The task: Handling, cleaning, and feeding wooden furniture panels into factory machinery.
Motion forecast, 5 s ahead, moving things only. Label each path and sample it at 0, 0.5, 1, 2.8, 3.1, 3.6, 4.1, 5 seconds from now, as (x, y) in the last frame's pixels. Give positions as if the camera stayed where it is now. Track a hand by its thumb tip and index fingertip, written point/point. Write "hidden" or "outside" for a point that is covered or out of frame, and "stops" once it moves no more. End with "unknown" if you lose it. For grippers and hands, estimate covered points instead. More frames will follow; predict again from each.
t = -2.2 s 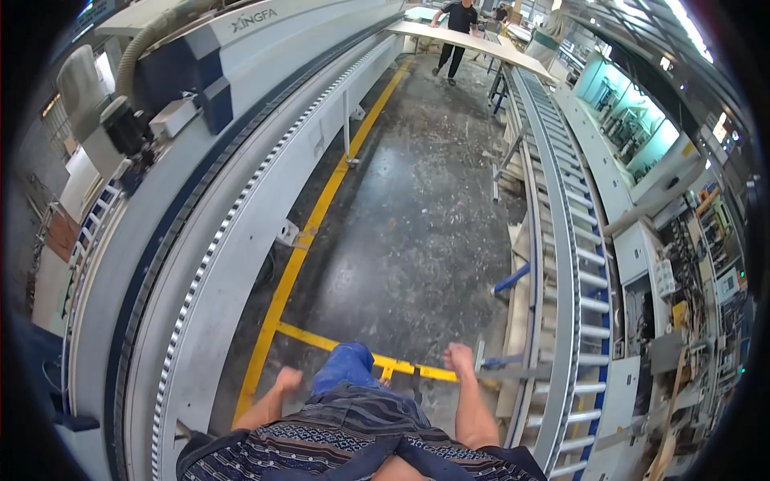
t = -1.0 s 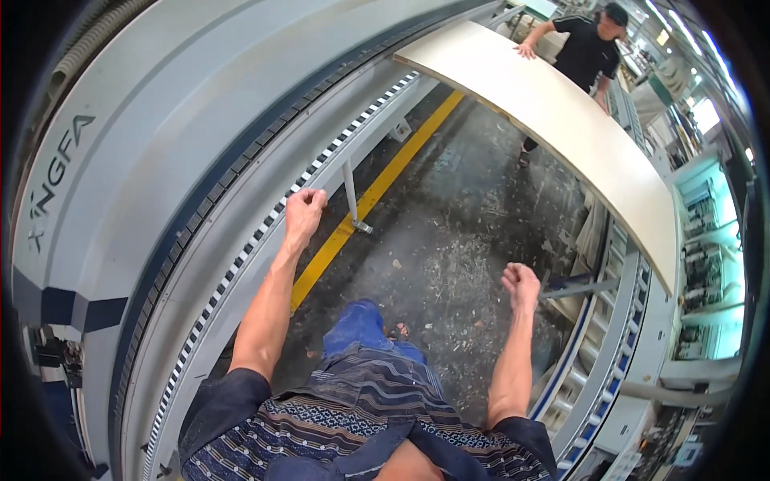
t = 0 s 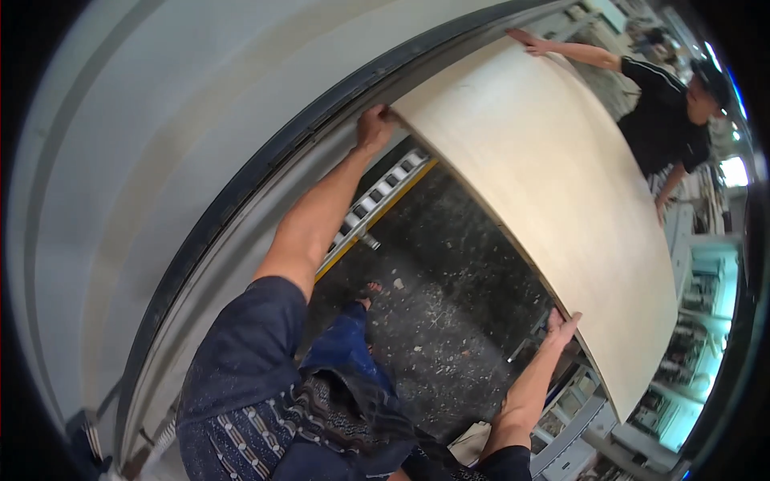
large pale wooden panel: (565, 198) (571, 206) (526, 238) (293, 447) outside outside outside outside
left hand: (388, 119)/(387, 117) (361, 135)/(364, 141) (277, 230)/(285, 226) (203, 455)/(205, 456) (174, 461)/(173, 456) (147, 422)/(147, 417) (136, 433)/(138, 434) (133, 447)/(135, 446)
right hand: (581, 314)/(569, 303) (566, 318)/(558, 310) (551, 349)/(544, 339) outside outside outside outside outside

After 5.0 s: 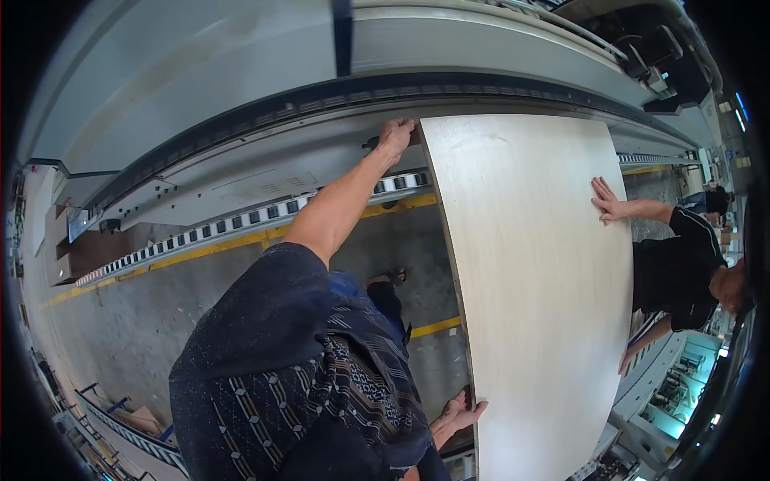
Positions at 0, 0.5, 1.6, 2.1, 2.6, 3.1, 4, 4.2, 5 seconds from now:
large pale wooden panel: (541, 283) (437, 311) (157, 348) (188, 394) (220, 421) (137, 365) (105, 313) (101, 312) (102, 331)
left hand: (411, 119)/(417, 122) (309, 140)/(314, 140) (141, 220)/(145, 217) (119, 221)/(122, 222) (151, 233)/(160, 232) (105, 222)/(110, 212) (104, 307)/(106, 306) (93, 298)/(95, 296) (83, 269)/(86, 265)
right hand: (487, 400)/(484, 388) (405, 425)/(406, 412) (196, 435)/(177, 414) (177, 421)/(181, 412) (150, 407)/(151, 402) (153, 412)/(155, 403) (128, 355)/(133, 349) (128, 348)/(133, 344) (112, 363)/(116, 368)

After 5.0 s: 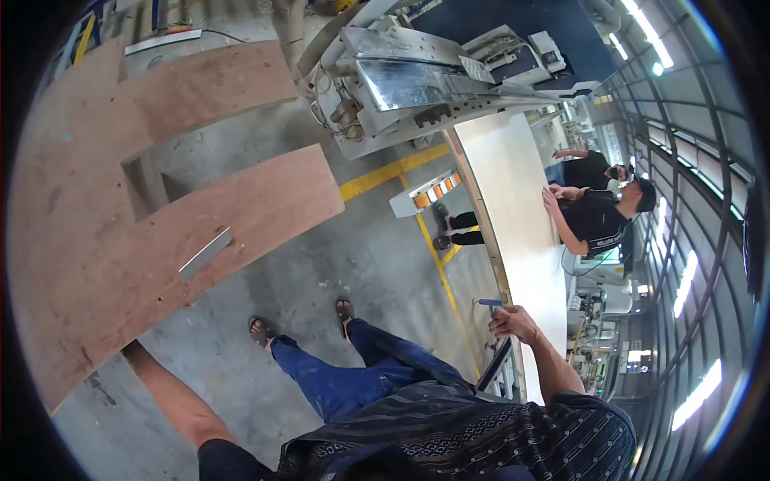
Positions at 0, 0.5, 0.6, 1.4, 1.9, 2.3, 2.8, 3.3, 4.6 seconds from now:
large pale wooden panel: (523, 234) (529, 217) (528, 209) (524, 191) (522, 188) (520, 185) (522, 181) (519, 180) (519, 171)
reddish sanding block: hidden (394, 224) (425, 150) (428, 134) (422, 142) (441, 156) (423, 160) (416, 154) (428, 166)
left hand: (126, 318)/(129, 303) (401, 224)/(368, 196) (437, 160)/(412, 135) (437, 137)/(414, 128) (429, 142)/(408, 138) (434, 139)/(431, 152) (413, 142)/(424, 153) (407, 138)/(416, 146) (430, 152)/(414, 163)
right hand: (497, 309)/(493, 318) (488, 173)/(484, 172) (484, 164)/(481, 163) (474, 175)/(476, 174) (474, 177)/(478, 177) (476, 176)/(479, 177) (477, 178)/(481, 180) (477, 179)/(481, 179) (483, 179)/(482, 171)

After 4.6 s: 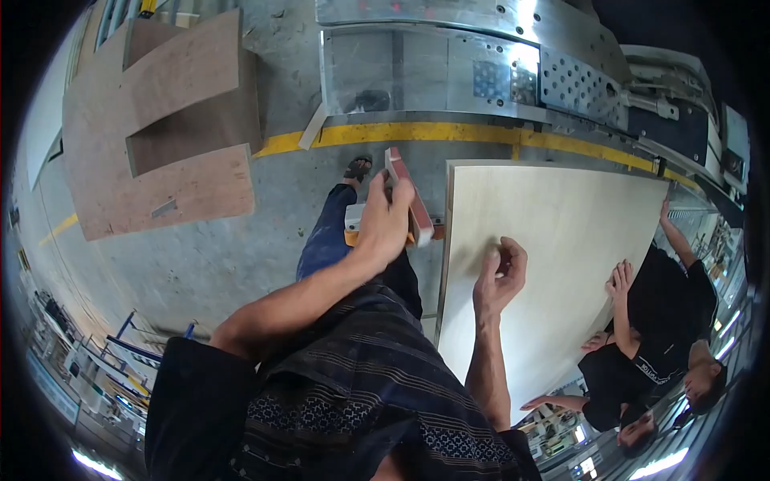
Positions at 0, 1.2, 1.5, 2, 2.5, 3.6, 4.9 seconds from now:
large pale wooden panel: (541, 283) (544, 286) (534, 278) (520, 301) (521, 305) (509, 310) (529, 293)
reddish sanding block: (408, 196) (655, 275) (665, 266) hidden hidden hidden hidden
left hand: (413, 184)/(403, 180) (432, 139)/(446, 135) (422, 133)/(438, 131) (424, 127)/(446, 133) (437, 125)/(449, 134) (435, 103)/(441, 109) (468, 191)/(470, 176)
right hand: (485, 253)/(498, 242) (655, 281)/(658, 267) (661, 274)/(655, 254) (397, 281)/(411, 245) (495, 289)/(525, 287) (457, 327)/(477, 336) (426, 413)/(423, 397)

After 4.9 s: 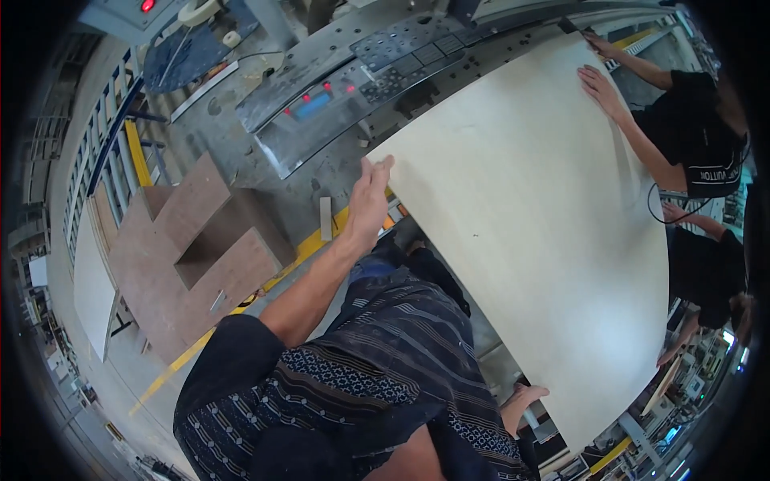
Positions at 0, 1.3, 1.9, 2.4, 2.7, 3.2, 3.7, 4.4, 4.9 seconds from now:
large pale wooden panel: (547, 222) (557, 243) (509, 240) (518, 236) (539, 230) (532, 211) (539, 213) (547, 217) (534, 208)
reddish sanding block: hidden (546, 154) (524, 174) (342, 184) (377, 154) (368, 161) (369, 162) (374, 170) (365, 163)
left hand: (383, 163)/(394, 159) (396, 181)/(388, 159) (406, 184)/(378, 162) (333, 176)/(352, 177) (352, 144)/(375, 147) (353, 147)/(369, 147) (355, 148)/(372, 148) (357, 153)/(377, 158) (350, 149)/(367, 154)
right hand: (547, 410)/(538, 397) (548, 333)/(571, 334) (520, 189)/(519, 160) (425, 224)/(427, 176) (429, 215)/(442, 170) (429, 218)/(440, 173) unknown

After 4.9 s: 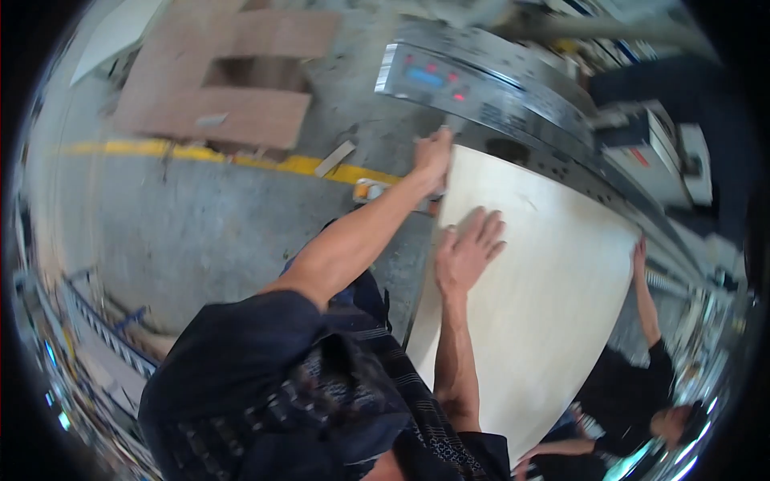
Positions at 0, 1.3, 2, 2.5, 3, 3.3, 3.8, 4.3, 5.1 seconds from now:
large pale wooden panel: (523, 307) (488, 375) (478, 369) (461, 436) (459, 451) (459, 449) (449, 463) (427, 470) (328, 468)
left hand: (448, 137)/(451, 153) (217, 174)/(216, 169) (397, 257)/(404, 247) (454, 311)/(479, 307) (456, 354)/(457, 348) (424, 416)/(427, 404) (425, 416)/(419, 398) (417, 412)/(416, 397) (278, 427)/(282, 416)
right hand: (453, 232)/(485, 212) (449, 264)/(484, 266) (367, 469)/(371, 457) (367, 466)/(373, 454) outside outside outside outside (214, 460)/(212, 450)

